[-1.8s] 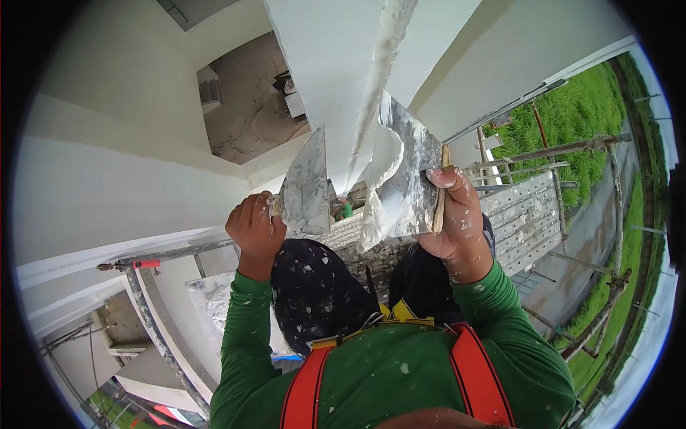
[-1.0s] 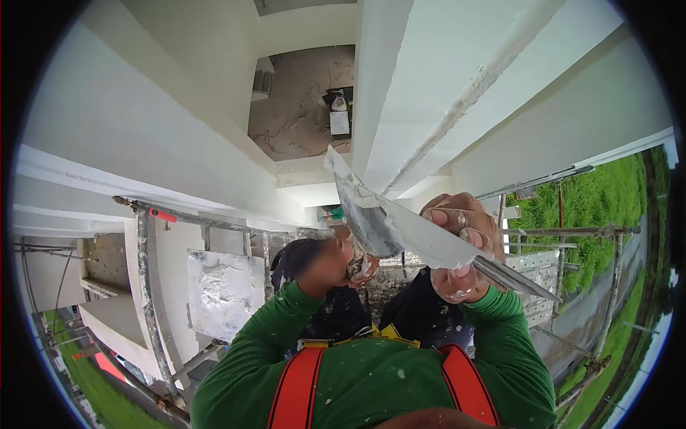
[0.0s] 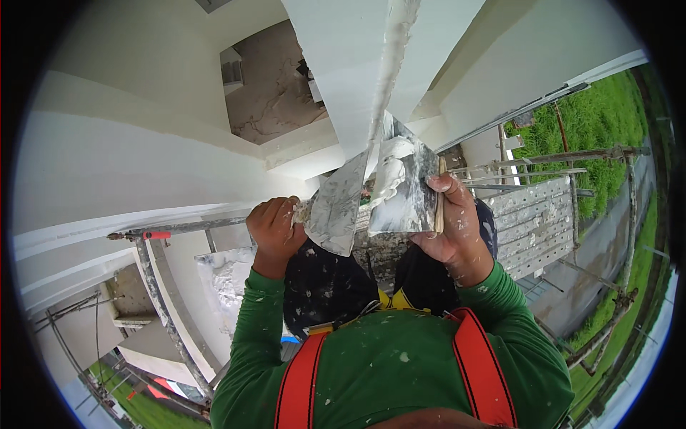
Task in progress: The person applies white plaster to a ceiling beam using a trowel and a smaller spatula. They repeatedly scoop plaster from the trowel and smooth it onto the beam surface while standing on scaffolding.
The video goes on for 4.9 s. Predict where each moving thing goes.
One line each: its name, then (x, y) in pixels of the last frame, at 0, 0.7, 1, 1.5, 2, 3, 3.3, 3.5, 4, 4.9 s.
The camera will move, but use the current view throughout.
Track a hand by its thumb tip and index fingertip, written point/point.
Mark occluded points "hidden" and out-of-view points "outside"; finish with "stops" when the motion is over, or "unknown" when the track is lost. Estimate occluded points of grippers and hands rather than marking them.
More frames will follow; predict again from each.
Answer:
putty knife with triangular blade and handle: (328, 211) (325, 216) (180, 175) (169, 128) (196, 96) (184, 101) (166, 123) (152, 146) (157, 131) (167, 121)
rectangular steel scraper with wooden grip: (407, 184) (378, 223) (381, 161) (351, 170) (350, 158) (343, 114) (336, 91) (331, 144) (351, 160) (342, 130)
left hand: (300, 214)/(295, 203) (306, 221)/(299, 210) (206, 184)/(222, 181) (184, 126)/(212, 124) (215, 99)/(234, 103) (204, 111)/(229, 109) (182, 126)/(204, 121) (164, 144)/(186, 131) (168, 135)/(194, 127) (176, 127)/(204, 122)
right hand: (432, 179)/(406, 172) (403, 210)/(392, 202) (409, 165)/(387, 140) (358, 171)/(359, 169) (356, 158)/(356, 157) (342, 104)/(337, 103) (337, 79)/(329, 92) (348, 160)/(342, 156) (361, 161)/(359, 160) (338, 123)/(339, 122)

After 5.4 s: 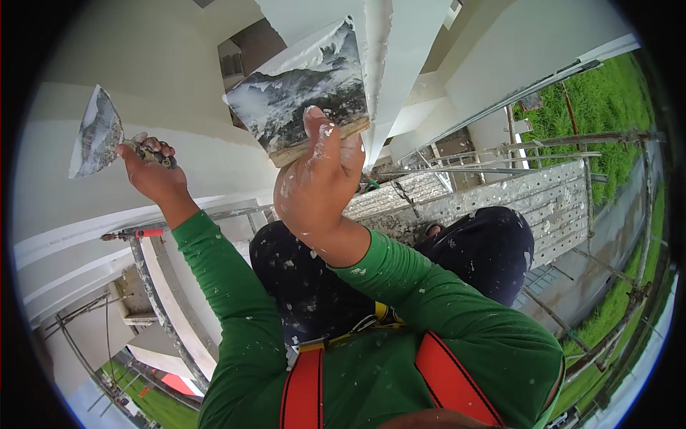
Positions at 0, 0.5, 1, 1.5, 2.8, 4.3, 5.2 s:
putty knife with triangular blade and handle: (107, 137) (270, 295) (272, 267) (232, 274) (157, 210) (198, 225) (154, 123)
rectangular steel scraper with wooden grip: (302, 97) (254, 151) (289, 120) (295, 115) (221, 204) (237, 186) (413, 151)
left hand: (119, 148)/(145, 139) (273, 299)/(283, 299) (279, 270)/(287, 267) (242, 272)/(248, 267) (157, 245)/(145, 244) (181, 233)/(170, 233) (174, 111)/(191, 102)
right hand: (319, 122)/(320, 112) (262, 169)/(273, 156) (294, 144)/(302, 120) (306, 136)/(308, 114) (237, 209)/(229, 196) (258, 156)/(254, 155) (425, 151)/(417, 138)

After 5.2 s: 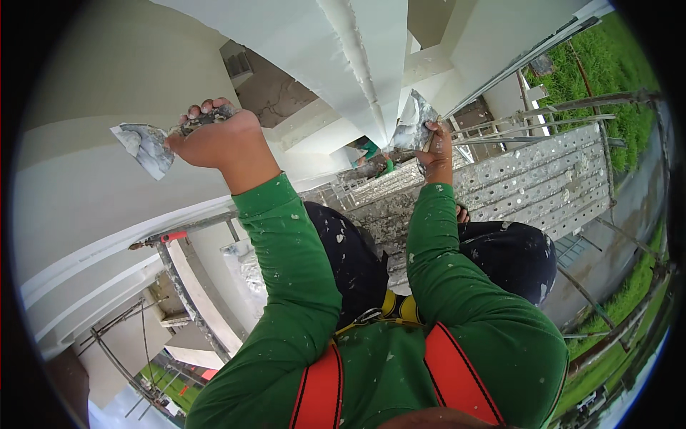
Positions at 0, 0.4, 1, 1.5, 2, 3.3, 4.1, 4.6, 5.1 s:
putty knife with triangular blade and handle: (158, 146) (144, 208) (142, 182) (162, 148) (169, 139) stops
rectangular steel scraper with wooden grip: (416, 124) (364, 137) (352, 126) (350, 106) (314, 52) (357, 118) (307, 31) (368, 121) (360, 118)
left hand: (174, 132)/(186, 121) (161, 198)/(168, 189) (159, 184)/(179, 172) (177, 153)/(196, 145) (185, 142)/(202, 134) (184, 141)/(200, 137) (185, 143)/(201, 138) (179, 148)/(196, 146) (180, 148)/(196, 145)
right hand: (427, 123)/(417, 111) (375, 139)/(372, 135) (356, 119)/(356, 118) (363, 98)/(359, 100) (335, 22)/(330, 22) (364, 116)/(360, 117) (283, 17)/(294, 20) (374, 128)/(368, 127) (360, 119)/(357, 115)

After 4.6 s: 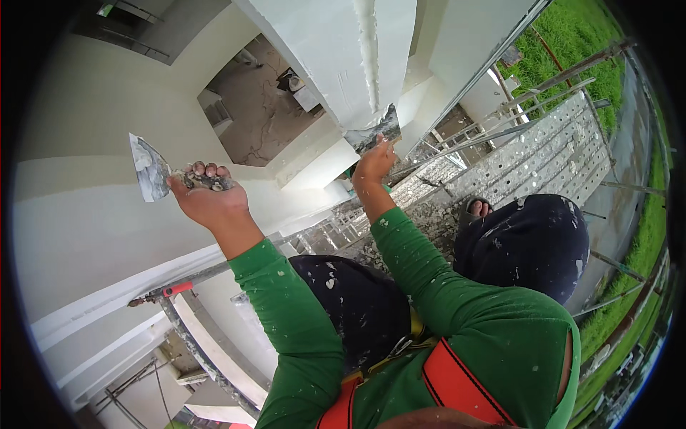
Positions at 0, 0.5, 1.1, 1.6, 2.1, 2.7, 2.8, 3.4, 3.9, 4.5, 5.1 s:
putty knife with triangular blade and handle: (159, 173) (159, 168) (161, 167) (161, 165) (161, 170) (166, 159) (163, 160) (164, 162) stops
rectangular steel scraper with wooden grip: (373, 132) (360, 133) (325, 64) (325, 35) (291, 87) (336, 66) (344, 89) (332, 73) (337, 64) (333, 68) (345, 72)
left hand: (170, 179)/(191, 174) (172, 178)/(191, 173) (172, 177)/(193, 172) (175, 175)/(196, 171) (174, 180)/(195, 174) (181, 165)/(199, 159) (180, 167)/(197, 161) (180, 166)/(198, 160) (180, 167)/(198, 160) stops
right hand: (382, 138)/(374, 138) (360, 134)/(356, 131) (301, 88)/(337, 63) (318, 86)/(350, 22) (307, 119)/(302, 65) (354, 86)/(327, 54) (356, 107)/(336, 82) (348, 86)/(322, 72) (355, 85)/(325, 58) (343, 83)/(318, 65) (360, 90)/(330, 68)

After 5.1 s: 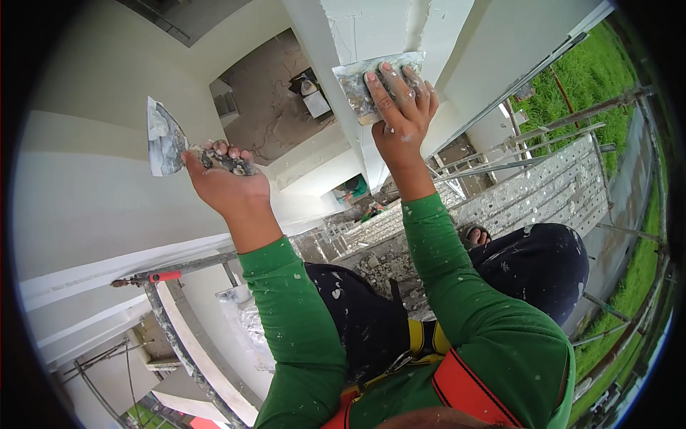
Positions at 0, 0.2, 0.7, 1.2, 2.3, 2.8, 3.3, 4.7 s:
putty knife with triangular blade and handle: (173, 144) (174, 140) (187, 102) (222, 110) (219, 105) (243, 99) (253, 117) (230, 100)
rectangular steel scraper with wooden grip: (378, 86) (374, 117) (350, 121) (308, 162) (376, 123) (372, 152) (392, 138) (389, 145)
left hand: (189, 154)/(209, 149) (189, 153)/(211, 148) (186, 148)/(220, 147) (205, 166)/(249, 159) (213, 150)/(249, 145) (221, 145)/(257, 148) (224, 132)/(261, 135) (214, 127)/(242, 128)
right hand: (389, 106)/(366, 78) (379, 133)/(364, 114) (353, 149)/(361, 130) (333, 176)/(326, 168) (379, 131)/(376, 126) (378, 150)/(376, 148) (398, 143)/(398, 136) (393, 142)/(393, 139)

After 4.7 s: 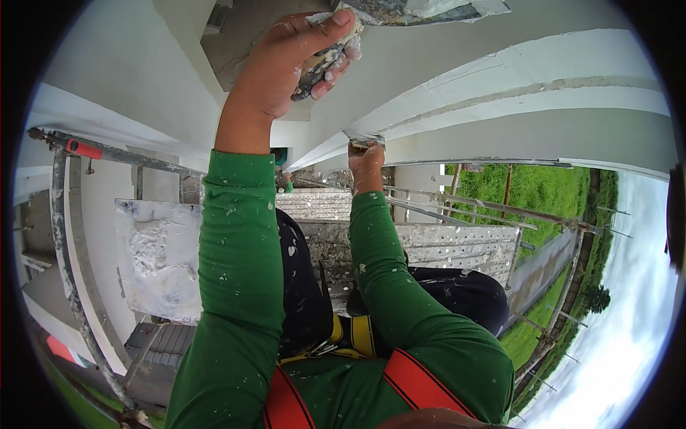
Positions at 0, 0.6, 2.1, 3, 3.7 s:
putty knife with triangular blade and handle: (381, 13) outside hidden outside outside
rectangular steel scraper with wooden grip: (364, 140) (467, 96) (483, 115) (483, 107) (392, 132)
left hand: (344, 16)/(349, 41) (335, 13)/(338, 37) outside outside outside/(311, 9)
right hand: (370, 140)/(370, 138) (487, 100)/(474, 95) (456, 133)/(491, 107) (461, 118)/(482, 96) (385, 144)/(392, 127)

